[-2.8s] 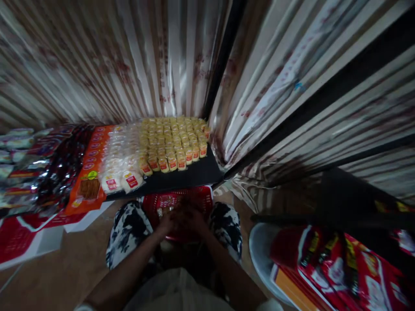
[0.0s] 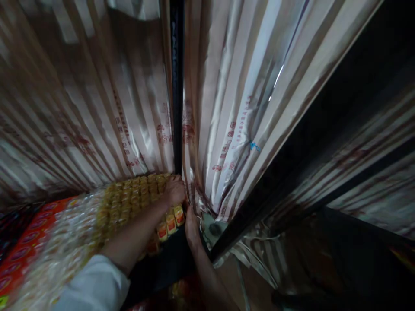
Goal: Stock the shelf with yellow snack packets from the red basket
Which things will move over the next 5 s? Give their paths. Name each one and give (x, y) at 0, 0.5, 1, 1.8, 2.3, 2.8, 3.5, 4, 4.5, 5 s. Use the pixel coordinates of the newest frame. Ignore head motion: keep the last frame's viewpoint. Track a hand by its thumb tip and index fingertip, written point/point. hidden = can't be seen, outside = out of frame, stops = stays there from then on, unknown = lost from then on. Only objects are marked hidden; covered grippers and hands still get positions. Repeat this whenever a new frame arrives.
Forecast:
yellow snack packet: hidden hidden hidden hidden hidden hidden outside outside (169, 286) (181, 198)
left hand: (186, 189)/(185, 193) (183, 190)/(184, 194) (185, 192)/(188, 188) outside unknown
right hand: (190, 204)/(185, 202) (188, 202)/(182, 201) (190, 202)/(187, 197) outside unknown

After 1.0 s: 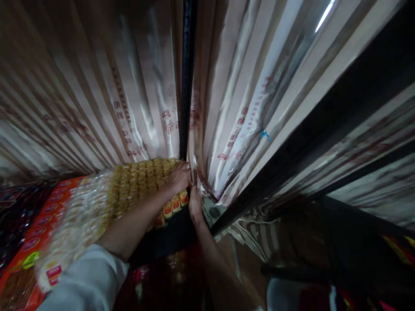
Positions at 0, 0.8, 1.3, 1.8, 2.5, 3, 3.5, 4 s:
yellow snack packet: hidden hidden hidden hidden (163, 301) (168, 297) (175, 251) (186, 180)
left hand: (190, 175)/(193, 172) outside/(162, 309) unknown
right hand: (195, 184)/(192, 181) outside unknown

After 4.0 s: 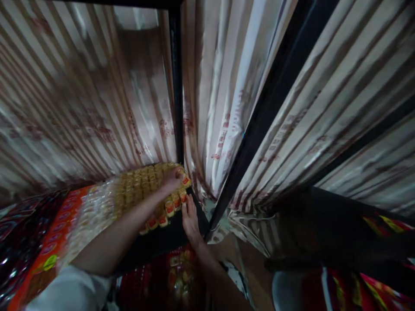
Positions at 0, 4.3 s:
left hand: (180, 174)/(182, 168) (160, 276)/(164, 268)

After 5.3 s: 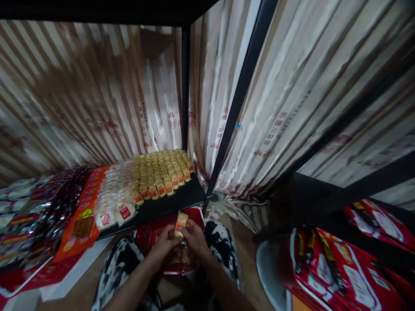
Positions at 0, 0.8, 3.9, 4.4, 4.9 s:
yellow snack packet: (180, 225) (182, 176) (191, 169) stops
left hand: (183, 235)/(180, 229) (182, 173)/(181, 168) (179, 230)/(184, 233) unknown

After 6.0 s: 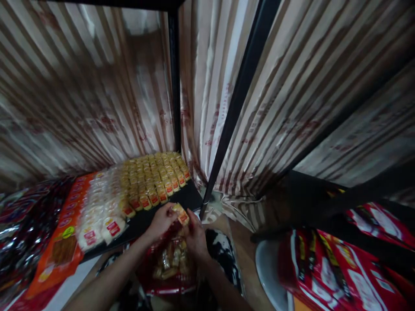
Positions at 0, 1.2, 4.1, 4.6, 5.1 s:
yellow snack packet: (181, 214) (189, 174) stops
yellow snack packet: hidden hidden hidden (170, 255) (173, 244)
left hand: (180, 211)/(179, 208) (188, 175)/(189, 169) (163, 263)/(158, 263) (166, 269)/(167, 251) (169, 256)/(170, 244)
right hand: (185, 223)/(186, 211) (188, 193)/(191, 180) unknown

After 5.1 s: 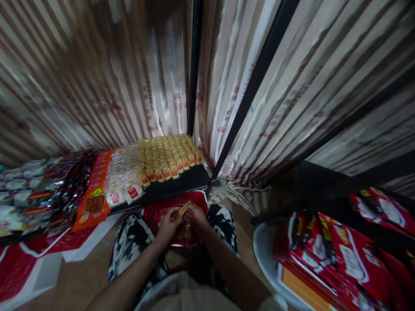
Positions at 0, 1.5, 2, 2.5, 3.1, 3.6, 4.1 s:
yellow snack packet: (183, 210) (186, 187) (187, 183) (188, 176) (201, 162) hidden hidden
left hand: (180, 218)/(181, 210) (190, 187)/(189, 184) (190, 182)/(189, 180) (190, 171)/(192, 166) (203, 159)/(204, 156) stops
right hand: (187, 204)/(186, 205) (196, 178)/(195, 176) (191, 183)/(189, 183) unknown

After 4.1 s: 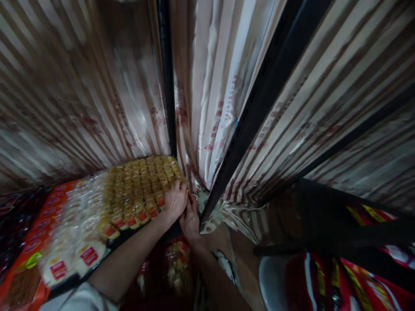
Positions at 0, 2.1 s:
left hand: (186, 191)/(187, 185) (150, 283)/(154, 270)
right hand: (184, 211)/(185, 195) (165, 280)/(163, 265)

